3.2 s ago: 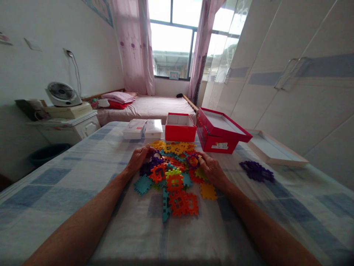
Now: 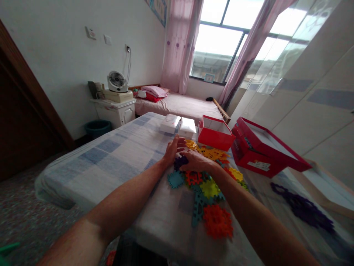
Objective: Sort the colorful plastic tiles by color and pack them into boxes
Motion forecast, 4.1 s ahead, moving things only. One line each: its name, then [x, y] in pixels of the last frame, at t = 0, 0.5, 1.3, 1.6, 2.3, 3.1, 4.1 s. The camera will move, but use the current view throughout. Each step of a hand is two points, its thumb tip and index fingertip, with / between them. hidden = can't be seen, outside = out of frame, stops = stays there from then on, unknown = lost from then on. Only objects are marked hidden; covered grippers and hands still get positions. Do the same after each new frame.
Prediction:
bunch of purple tiles: hidden [180, 161] [186, 152] [214, 152] [294, 210] stops
left hand: [178, 134]/[185, 140] [175, 132]/[184, 139] [176, 133]/[185, 141] [178, 134]/[186, 143] [190, 143]/[191, 150] [194, 153]/[194, 154] [193, 151]/[192, 152]

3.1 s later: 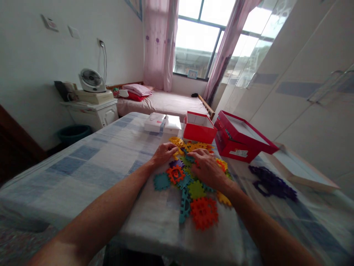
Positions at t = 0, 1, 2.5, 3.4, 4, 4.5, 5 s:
purple plastic tiles: [176, 164] [172, 162] hidden hidden hidden [185, 150] [186, 148]
left hand: [179, 149]/[179, 151] [177, 147]/[177, 149] [183, 153]/[184, 148] [172, 147]/[176, 144] [180, 151]/[180, 154] [176, 153]/[178, 149] [175, 155]/[177, 153]
right hand: [194, 164]/[187, 155] [171, 167]/[171, 161] [199, 151]/[200, 147] [188, 154]/[186, 149] [191, 151]/[186, 152] [184, 154]/[187, 155] [186, 142]/[186, 146]

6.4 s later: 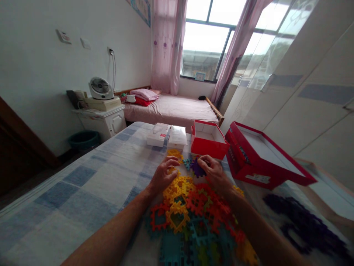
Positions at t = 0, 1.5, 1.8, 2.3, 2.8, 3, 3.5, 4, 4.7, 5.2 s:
purple plastic tiles: [198, 168] [278, 205] stops
small bunch of orange tiles: [213, 203] [213, 203] [213, 203] [220, 208] [217, 208] [218, 208] [222, 210] [229, 210] [218, 210] [309, 224]
left hand: [177, 172]/[181, 168] [174, 169]/[175, 168] [213, 245]/[220, 224] outside [203, 200]/[205, 194] [205, 207]/[207, 198] [207, 221]/[205, 209] [209, 221]/[209, 206] [204, 214]/[210, 200] [203, 213]/[209, 202]
right hand: [198, 160]/[199, 164] [229, 199]/[229, 191] [237, 198]/[236, 194] [232, 210]/[227, 206] [217, 223]/[214, 195] [217, 223]/[214, 195] [218, 220]/[220, 201] [224, 214]/[221, 196] [213, 213]/[209, 196] [302, 214]/[288, 200]

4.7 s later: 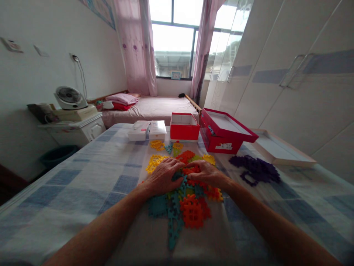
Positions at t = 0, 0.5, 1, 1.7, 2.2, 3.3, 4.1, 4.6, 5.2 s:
small bunch of orange tiles: [192, 171] [240, 157] [298, 175] [293, 175] stops
stack of orange window tiles: [194, 211] [194, 211] [194, 211] [194, 211] [194, 212] [203, 202] [240, 187] [300, 177] [309, 184]
left hand: [182, 178]/[186, 167] [182, 178]/[186, 170] [182, 179]/[186, 171] [182, 179]/[186, 172] [183, 179]/[186, 172] [192, 186]/[198, 173] [183, 170]/[185, 164] [183, 171]/[187, 166] [175, 163]/[178, 160]
right hand: [189, 175]/[187, 166] [242, 155]/[238, 152] [298, 166]/[304, 170] [208, 196]/[205, 180] [192, 218]/[199, 200] [203, 206]/[205, 191] [238, 188]/[238, 181] [294, 175]/[306, 174] [297, 170]/[308, 167]

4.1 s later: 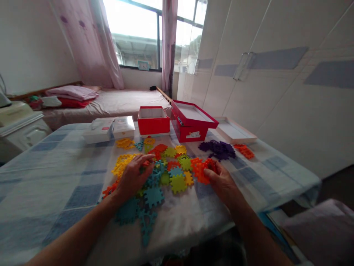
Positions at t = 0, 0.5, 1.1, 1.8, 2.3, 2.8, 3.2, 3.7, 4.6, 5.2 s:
stack of orange window tiles: [202, 169] [245, 151] [253, 156] stops
bunch of orange cutout tiles: hidden hidden hidden [179, 151] [181, 151] [179, 148] [173, 161] [174, 163] [155, 151] [156, 154]
left hand: [154, 165]/[156, 158] [153, 166]/[158, 160] [145, 159]/[148, 155] [132, 154]/[135, 155] stops
right hand: [204, 170]/[204, 164] [244, 150]/[252, 148] [246, 146]/[252, 142] [181, 151]/[178, 147] [179, 155]/[179, 147] [179, 154]/[176, 140] [175, 169]/[171, 156] [174, 168]/[172, 157] [157, 147]/[161, 145] [156, 156]/[153, 147]

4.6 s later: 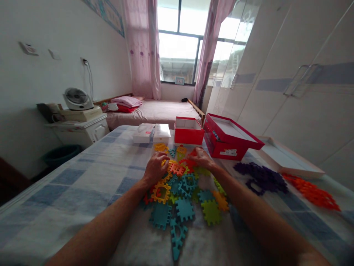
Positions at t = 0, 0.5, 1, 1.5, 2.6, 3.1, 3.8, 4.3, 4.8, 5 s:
bunch of orange cutout tiles: [190, 161] [192, 165] [186, 159] [190, 168] [328, 182] [324, 187] [315, 196] stops
orange plastic tiles: [176, 168] [176, 168] [176, 168] [176, 168] [176, 168] [176, 168] [176, 168] [176, 168] [200, 160] [193, 162]
left hand: [168, 161]/[170, 162] [168, 161]/[171, 162] [169, 161]/[171, 162] [178, 170]/[177, 165] [178, 170]/[176, 168] [178, 170]/[176, 168] [173, 165]/[174, 163] [169, 161]/[172, 161] [164, 156]/[166, 154] [160, 153]/[162, 154]
right hand: [188, 157]/[192, 156] [189, 166]/[185, 157] [188, 167]/[185, 159] [190, 172]/[186, 166] [311, 178]/[317, 180] unknown

